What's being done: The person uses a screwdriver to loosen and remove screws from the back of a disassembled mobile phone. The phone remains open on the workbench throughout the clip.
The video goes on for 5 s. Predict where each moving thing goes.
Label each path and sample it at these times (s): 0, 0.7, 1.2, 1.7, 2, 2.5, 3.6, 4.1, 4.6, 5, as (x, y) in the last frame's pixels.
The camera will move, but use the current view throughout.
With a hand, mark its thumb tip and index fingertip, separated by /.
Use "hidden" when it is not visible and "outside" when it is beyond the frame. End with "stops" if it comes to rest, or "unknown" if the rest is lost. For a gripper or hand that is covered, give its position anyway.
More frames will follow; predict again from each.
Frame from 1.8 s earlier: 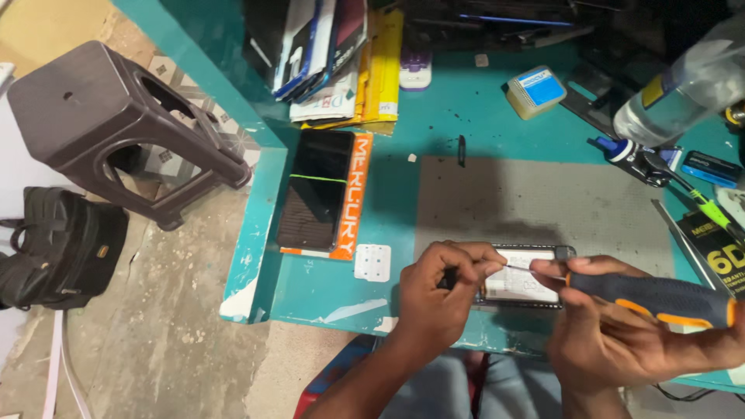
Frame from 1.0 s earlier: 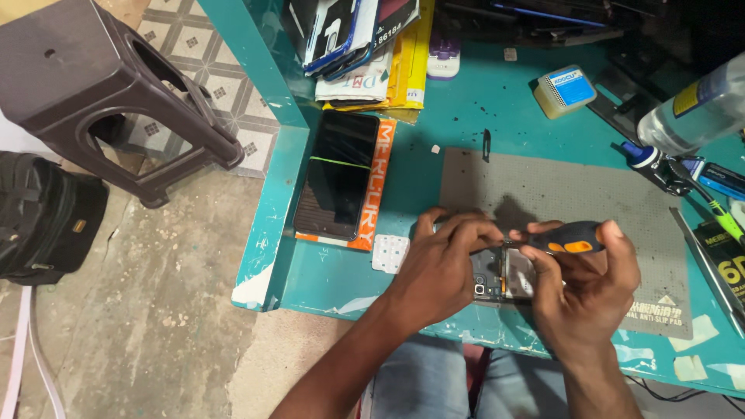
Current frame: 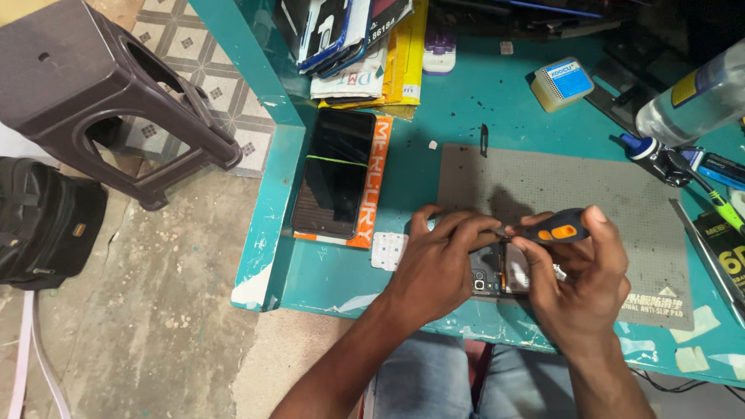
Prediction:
black and orange screwdriver: (547, 229) (531, 217) (543, 215) (548, 216) (550, 214) (548, 215) stops
left hand: (462, 253)/(490, 226) (449, 243)/(472, 218) (439, 230)/(459, 208) (442, 229)/(461, 207) (443, 231)/(463, 210) stops
right hand: (523, 240)/(591, 208) (522, 247)/(547, 187) (522, 244)/(570, 189) (532, 251)/(569, 191) (532, 241)/(573, 183) (533, 246)/(578, 193) (526, 244)/(564, 191) (521, 244)/(568, 184) (527, 245)/(567, 187) (522, 250)/(556, 192)

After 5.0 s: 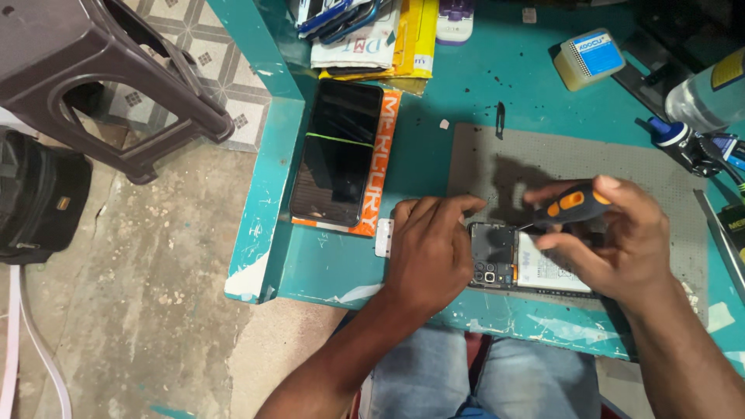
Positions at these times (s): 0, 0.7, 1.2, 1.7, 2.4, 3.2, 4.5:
black and orange screwdriver: (567, 207) (551, 205) (561, 206) (560, 209) outside (722, 236) (627, 390)
left hand: (456, 225)/(478, 205) (455, 227)/(475, 209) (477, 299)/(469, 193) (479, 302)/(470, 190) (484, 182)/(494, 173) (480, 175)/(489, 166) (522, 356)/(524, 360)
right hand: (539, 244)/(587, 184) (514, 231)/(586, 179) (544, 225)/(593, 177) (544, 224)/(604, 186) (697, 250)/outside (673, 241)/outside (603, 372)/(570, 366)

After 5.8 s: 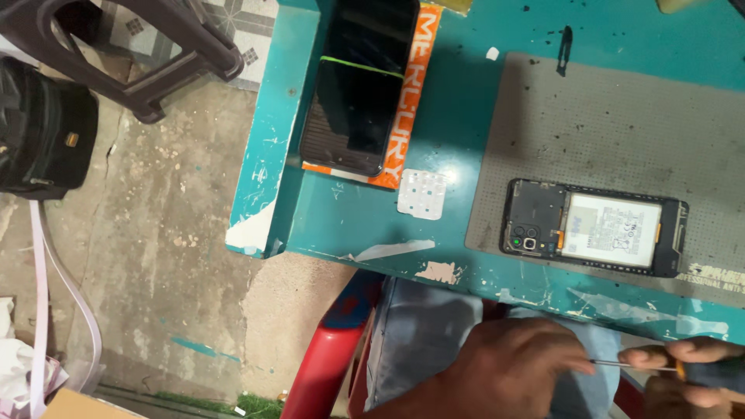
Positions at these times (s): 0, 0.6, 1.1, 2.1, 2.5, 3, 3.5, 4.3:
black and orange screwdriver: (702, 372) outside outside outside outside outside outside (702, 267)
left hand: (572, 364)/(570, 356) (637, 333)/(637, 305) (634, 248)/(676, 234) (598, 254)/(681, 228) (601, 251)/(688, 226) (605, 217)/(682, 186) (579, 92)/(604, 67) (548, 117)/(572, 98)
right hand: (683, 369)/(670, 342) (735, 332)/(727, 323) outside outside outside (733, 230)/outside (727, 246)/outside (667, 271)/(665, 253)

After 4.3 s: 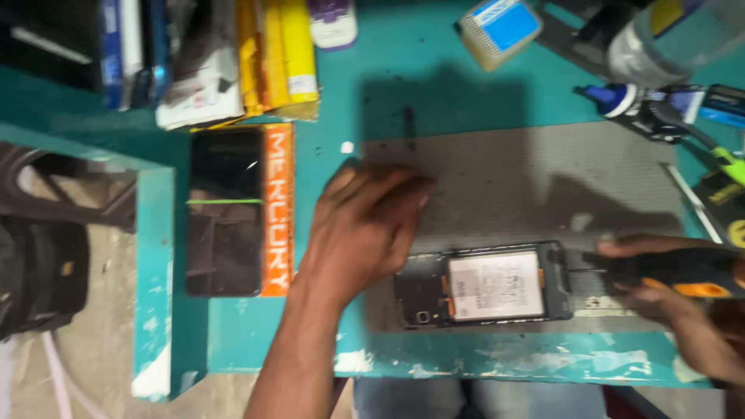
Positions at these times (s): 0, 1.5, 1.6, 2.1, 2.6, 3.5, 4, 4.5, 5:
black and orange screwdriver: (669, 271) (661, 261) (664, 259) (656, 258) (656, 267) (656, 276) (660, 282) (656, 280) (667, 286)
left hand: (416, 203)/(428, 185) (404, 236)/(406, 227) (404, 236)/(407, 228) (405, 214)/(404, 210) (427, 213)/(422, 215) (478, 294)/(488, 290) (473, 283)/(484, 297) stops
right hand: (635, 282)/(632, 261) (628, 290)/(722, 236) (623, 290)/(725, 237) (622, 291)/(714, 243) (607, 293)/(713, 247) (628, 300)/(705, 263) (629, 302)/(706, 269) (620, 303)/(701, 261) (616, 311)/(733, 286)

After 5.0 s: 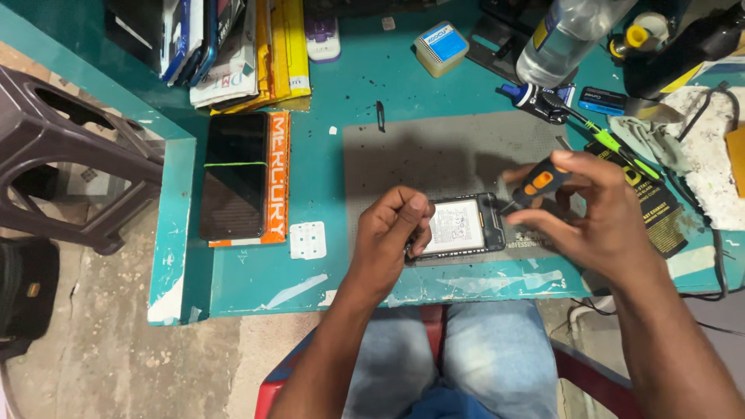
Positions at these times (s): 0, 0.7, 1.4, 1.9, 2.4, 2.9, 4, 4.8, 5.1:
black and orange screwdriver: (534, 185) (520, 187) (590, 258) (590, 258) (591, 255) (614, 189) (543, 151) (531, 160) (539, 160)
left hand: (418, 199)/(427, 218) (453, 203)/(465, 217) (463, 211)/(478, 221) (468, 214)/(480, 223) (468, 213)/(480, 222) (490, 214)/(490, 215) (455, 196)/(490, 182) (363, 140)/(371, 130) (371, 171)/(380, 167)
right hand: (515, 219)/(557, 166) (517, 202)/(548, 160) (542, 244)/(669, 274) (543, 241)/(665, 270) (542, 240)/(668, 266) (560, 203)/(686, 178) (519, 173)/(575, 126) (506, 185)/(553, 124) (516, 185)/(568, 125)

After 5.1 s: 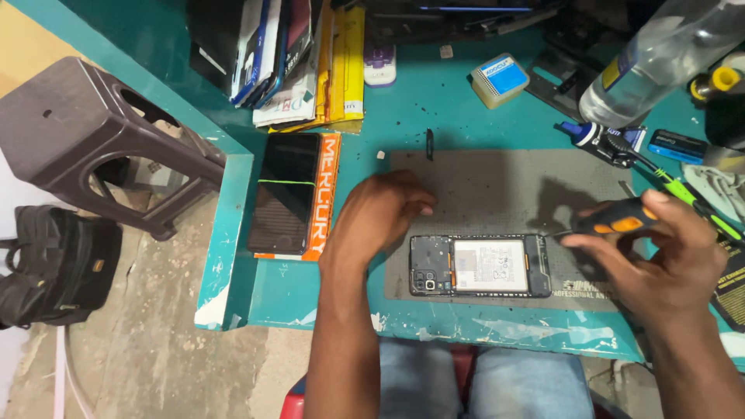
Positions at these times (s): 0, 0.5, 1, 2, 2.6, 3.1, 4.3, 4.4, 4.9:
black and orange screwdriver: (605, 220) (598, 218) (603, 218) (600, 213) (597, 215) (592, 211) (588, 212) (584, 211) (590, 215)
left hand: (419, 207)/(429, 204) (419, 212)/(426, 211) (439, 181)/(434, 178) (468, 294)/(481, 282) (454, 323)/(458, 302) (454, 324)/(457, 301) (459, 329)/(470, 321) stops
right hand: (574, 241)/(645, 190) (573, 240)/(636, 188) (567, 241)/(642, 187) (571, 238)/(633, 178) (562, 243)/(627, 189) (563, 238)/(625, 182) (558, 240)/(615, 186) (555, 240)/(613, 187) (559, 240)/(619, 191)

